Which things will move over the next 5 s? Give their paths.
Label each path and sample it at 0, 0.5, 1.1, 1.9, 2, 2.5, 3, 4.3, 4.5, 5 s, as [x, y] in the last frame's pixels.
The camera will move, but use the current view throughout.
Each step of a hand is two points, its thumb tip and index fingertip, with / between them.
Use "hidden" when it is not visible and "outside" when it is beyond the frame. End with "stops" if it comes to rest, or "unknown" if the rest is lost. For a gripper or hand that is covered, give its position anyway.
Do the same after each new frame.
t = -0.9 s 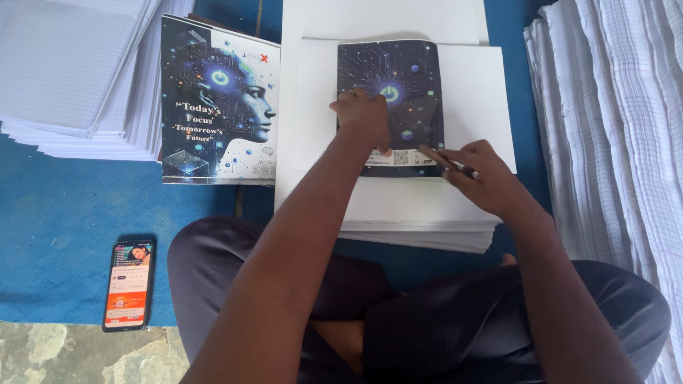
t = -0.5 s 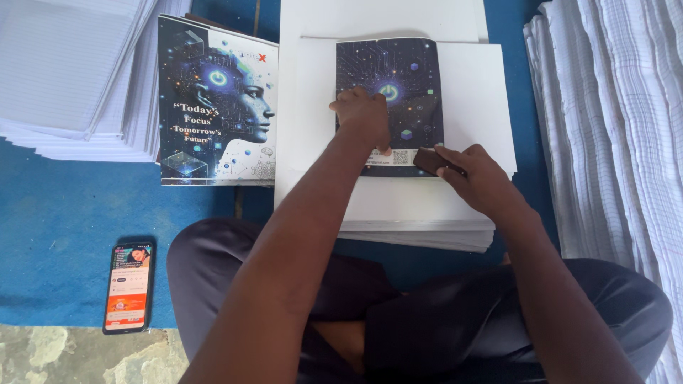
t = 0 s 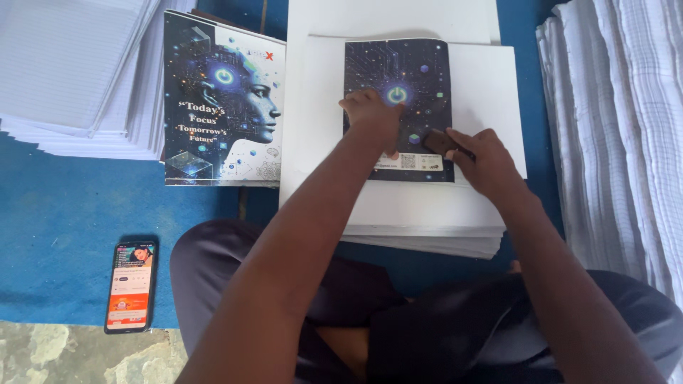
dark printed notebook cover: [398, 109] [399, 112] [399, 113] [400, 110] [399, 110] [397, 112] [398, 111] [371, 33] [301, 40] [227, 67]
flat brown wooden creasing tool: [450, 148] [453, 88] [456, 54] [452, 158] [451, 165] [447, 191] [456, 208] stops
left hand: [391, 159]/[399, 105] [391, 159]/[398, 109] [391, 158]/[398, 106] [395, 157]/[397, 100] [395, 157]/[397, 100] [393, 159]/[395, 103] [393, 158]/[396, 104] [349, 106]/[351, 74] [285, 86]/[280, 69] [201, 116]/[198, 101]
right hand: [449, 156]/[450, 132] [449, 95]/[457, 73] [446, 55]/[461, 38] [447, 166]/[448, 142] [447, 174]/[448, 148] [437, 199]/[441, 189] [455, 163]/[459, 166] [465, 151]/[460, 157] [460, 152]/[458, 160] [462, 153]/[454, 159]

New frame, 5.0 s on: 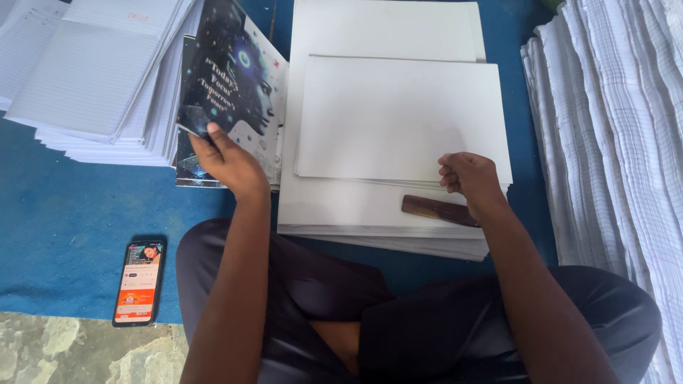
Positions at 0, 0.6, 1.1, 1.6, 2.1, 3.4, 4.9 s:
dark printed notebook cover: [235, 85] [226, 101] stops
dark printed notebook cover: [402, 119] [402, 119] [402, 119] [405, 116] [413, 113] [419, 110] [398, 109]
left hand: [211, 125]/[209, 113] [212, 141]/[156, 154] [307, 142]/[291, 124] [324, 154]/[300, 137] [312, 140]/[288, 132] [352, 162]/[341, 143] [362, 128]/[349, 139]
right hand: [447, 159]/[440, 165] [446, 157]/[440, 162] [475, 150]/[487, 141] [499, 145]/[509, 169] [526, 140]/[523, 140] [419, 165]/[430, 123] [409, 119]/[434, 85]

